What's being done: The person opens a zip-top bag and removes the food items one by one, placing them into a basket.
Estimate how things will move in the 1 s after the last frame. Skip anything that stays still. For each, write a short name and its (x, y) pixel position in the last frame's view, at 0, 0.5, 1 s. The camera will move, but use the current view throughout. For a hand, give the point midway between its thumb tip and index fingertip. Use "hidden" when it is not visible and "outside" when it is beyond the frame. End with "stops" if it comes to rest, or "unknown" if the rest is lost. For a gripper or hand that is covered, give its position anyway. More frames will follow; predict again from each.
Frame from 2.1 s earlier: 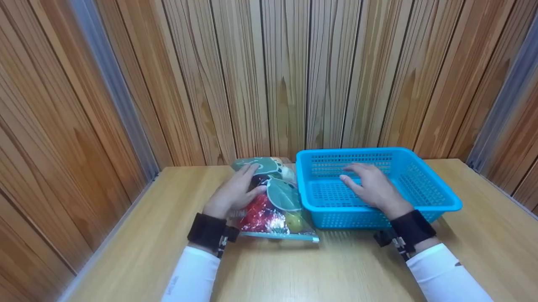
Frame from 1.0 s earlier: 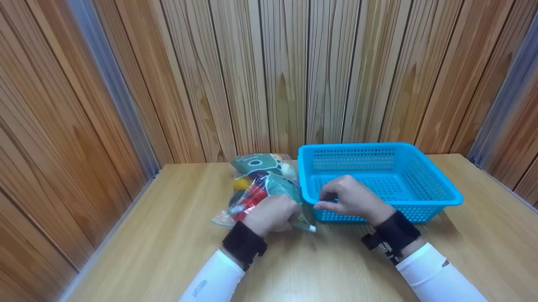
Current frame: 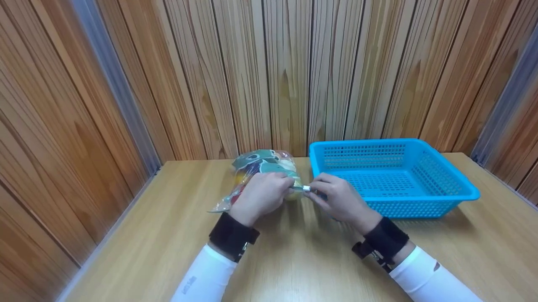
left hand: (298, 189) (311, 196) (312, 194)

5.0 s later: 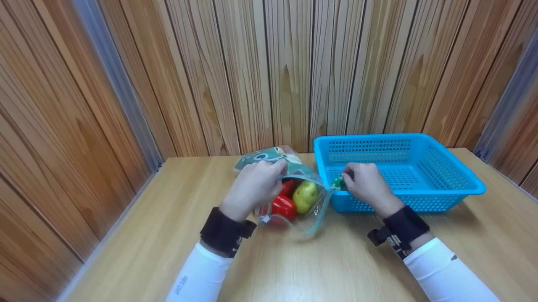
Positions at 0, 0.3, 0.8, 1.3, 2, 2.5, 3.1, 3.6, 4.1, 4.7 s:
yellow-green pear: (305, 195) (305, 195) hidden hidden (304, 230) (307, 210) (344, 160) (336, 174) (338, 179) (338, 179)
left hand: (286, 179) (286, 179) (292, 182) (302, 188) (301, 192) (295, 186) (290, 188) (290, 188) (290, 187) (296, 188)
right hand: (346, 173) (337, 171) (297, 207) (299, 214) (302, 233) (296, 208) (337, 155) (336, 170) (340, 172) (286, 220)

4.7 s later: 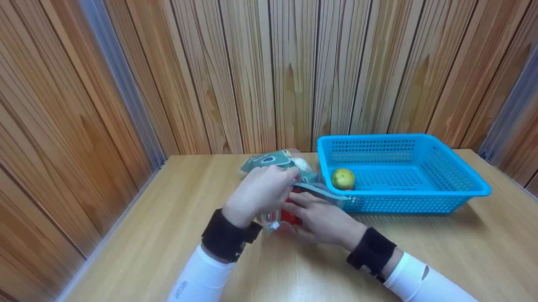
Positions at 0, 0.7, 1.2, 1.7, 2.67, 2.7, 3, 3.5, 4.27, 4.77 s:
clear zip-top bag with green print: (291, 185) (292, 184) (287, 185) (294, 192) (295, 193) (295, 193) (295, 193) (293, 185) (295, 192) (299, 201)
red bell pepper: (289, 215) (294, 220) (307, 200) (355, 148) (347, 171) (346, 171) (352, 169) stops
dark purple eggplant: hidden hidden hidden (293, 186) (293, 186) (293, 186) (293, 186) (299, 189) (308, 193) (328, 173)
left hand: (299, 187) (298, 181) (290, 171) (289, 173) (290, 178) (290, 178) (290, 178) (311, 194) (311, 173) (294, 166)
right hand: (289, 219) (293, 223) (305, 208) (349, 153) (346, 173) (346, 172) (333, 183) (298, 204) (294, 206) (346, 176)

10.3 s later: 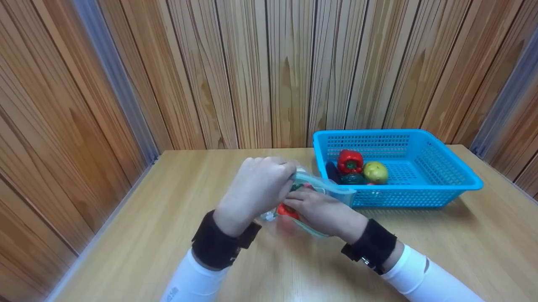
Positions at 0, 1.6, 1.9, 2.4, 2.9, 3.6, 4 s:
orange-red bell pepper: (289, 209) (348, 154) (338, 162) stops
long green chili pepper: (295, 190) (295, 190) (295, 190) (295, 190) (293, 189) (291, 188) (306, 189)
right hand: (293, 212) (357, 156) (353, 157) (318, 186) unknown

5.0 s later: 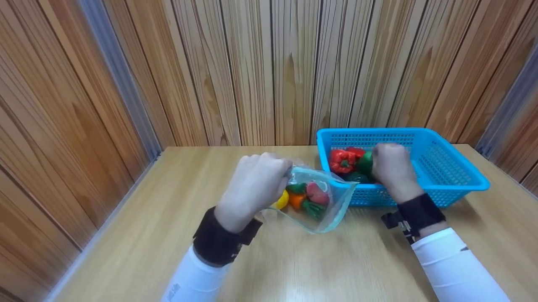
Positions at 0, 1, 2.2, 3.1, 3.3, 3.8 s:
long green chili pepper: (297, 189) (297, 189) (298, 187) (298, 190) (304, 193) (337, 162)

